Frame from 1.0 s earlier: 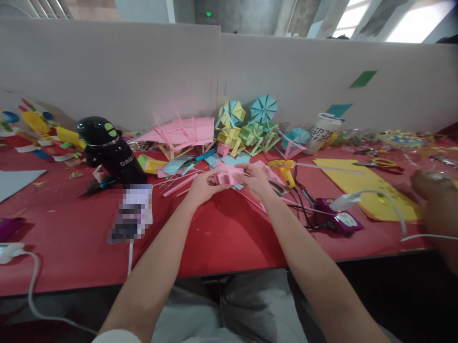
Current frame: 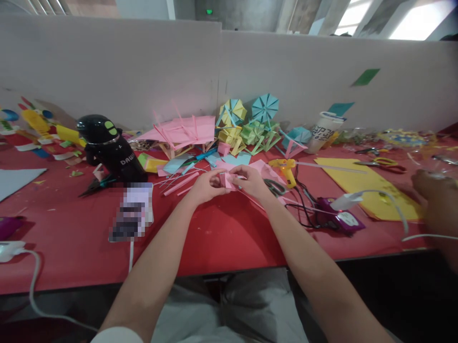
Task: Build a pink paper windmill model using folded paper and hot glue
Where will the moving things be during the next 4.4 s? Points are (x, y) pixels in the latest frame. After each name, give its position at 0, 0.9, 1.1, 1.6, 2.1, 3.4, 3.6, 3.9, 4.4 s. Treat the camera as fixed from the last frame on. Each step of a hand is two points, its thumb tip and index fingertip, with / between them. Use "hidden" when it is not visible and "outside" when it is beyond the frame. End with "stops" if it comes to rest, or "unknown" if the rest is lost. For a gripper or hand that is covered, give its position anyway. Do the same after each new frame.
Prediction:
yellow hot glue gun: (285, 167) (285, 167) (285, 167) (285, 167) (285, 167) (278, 161) (267, 160) (253, 170) (249, 171)
left hand: (231, 193)/(228, 171) (232, 193)/(228, 169) (228, 188)/(227, 169) (227, 187)/(229, 172) (228, 188)/(234, 181) (221, 183)/(222, 171) stops
right hand: (228, 178)/(230, 175) (227, 179)/(230, 175) (227, 179)/(230, 176) (229, 176)/(233, 173) (228, 179)/(232, 174) (271, 168)/(272, 167) (258, 170)/(259, 168) (246, 181)/(248, 182) (243, 181)/(246, 185)

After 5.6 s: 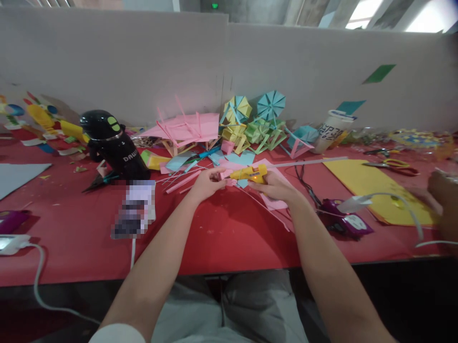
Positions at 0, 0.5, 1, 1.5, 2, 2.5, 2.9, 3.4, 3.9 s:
yellow hot glue gun: (253, 173) (288, 165) (291, 167) stops
small folded pink paper piece: (228, 146) (228, 146) (228, 146) (228, 146) (225, 149) (239, 155) (236, 169) (238, 171) (236, 173)
right hand: (248, 184)/(248, 182) (280, 173)/(282, 171) unknown

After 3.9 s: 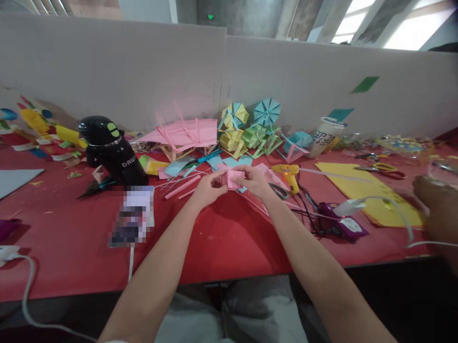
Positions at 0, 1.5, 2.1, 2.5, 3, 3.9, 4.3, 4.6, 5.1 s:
left hand: (226, 188)/(229, 172) (227, 192)/(226, 171) (224, 181)/(225, 178) (217, 184)/(223, 182) (219, 185)/(223, 184) (225, 184)/(227, 178) stops
right hand: (232, 179)/(233, 173) (228, 188)/(224, 177) (228, 184)/(231, 177) (229, 185)/(226, 181) (231, 184)/(226, 182) (229, 185)/(226, 175) (229, 185)/(226, 176) (229, 184)/(226, 174) (229, 183)/(226, 180)

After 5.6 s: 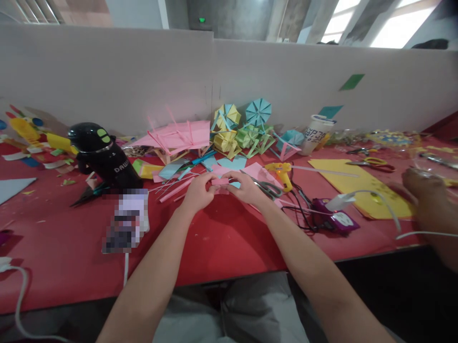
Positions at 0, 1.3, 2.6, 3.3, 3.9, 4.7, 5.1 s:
pink pleated paper stack: (220, 184) (223, 184) (221, 176) (220, 172) (220, 176) stops
left hand: (216, 186)/(219, 184) (219, 186)/(221, 182) (217, 181)/(216, 180) (216, 176)/(218, 175) (215, 176)/(215, 178) (208, 177)/(208, 172) (204, 178)/(206, 172)
right hand: (223, 185)/(220, 183) (224, 186)/(224, 184) (225, 181)/(227, 174) (223, 177)/(224, 181) (226, 183)/(227, 185) (230, 181)/(229, 183) (233, 180)/(233, 183)

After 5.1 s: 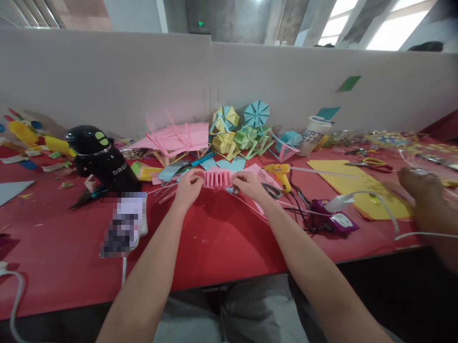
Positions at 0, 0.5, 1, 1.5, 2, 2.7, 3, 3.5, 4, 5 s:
left hand: (203, 180)/(205, 173) (199, 179)/(199, 173) (202, 179)/(200, 176) (213, 180)/(216, 177) (216, 189)/(220, 178) (214, 189)/(219, 179) (214, 188)/(217, 184) (211, 187)/(214, 182) (211, 188)/(217, 184) (212, 187)/(218, 184)
right hand: (232, 182)/(232, 185) (238, 176)/(240, 179) unknown

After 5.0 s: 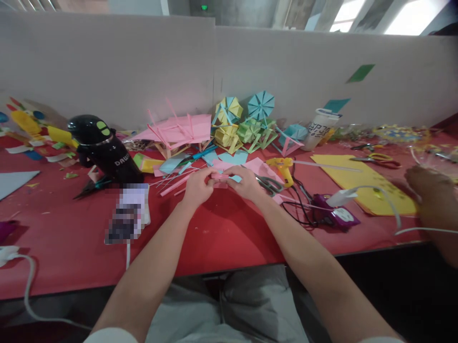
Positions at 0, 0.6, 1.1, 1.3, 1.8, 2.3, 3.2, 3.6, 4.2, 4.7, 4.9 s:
pink pleated paper stack: (220, 179) (221, 180) (221, 179) (221, 179) (217, 179) (216, 177) (216, 172) (217, 173) (217, 175) (217, 192) (216, 194)
left hand: (213, 180)/(220, 177) (213, 181)/(220, 178) (212, 181)/(220, 177) (212, 181)/(220, 177) (213, 180)/(216, 177) (213, 180)/(216, 173) (212, 179)/(212, 172) (213, 180)/(214, 173) (214, 182)/(215, 175) (215, 202)/(214, 193) (214, 201)/(214, 195)
right hand: (222, 178)/(221, 177) (224, 179)/(221, 179) (223, 179)/(221, 179) (224, 179)/(221, 179) (217, 183)/(217, 174) (220, 180)/(218, 171) (223, 173)/(224, 173) (220, 176)/(219, 183) (221, 174)/(221, 183) (221, 194)/(222, 201) (221, 195)/(222, 204)

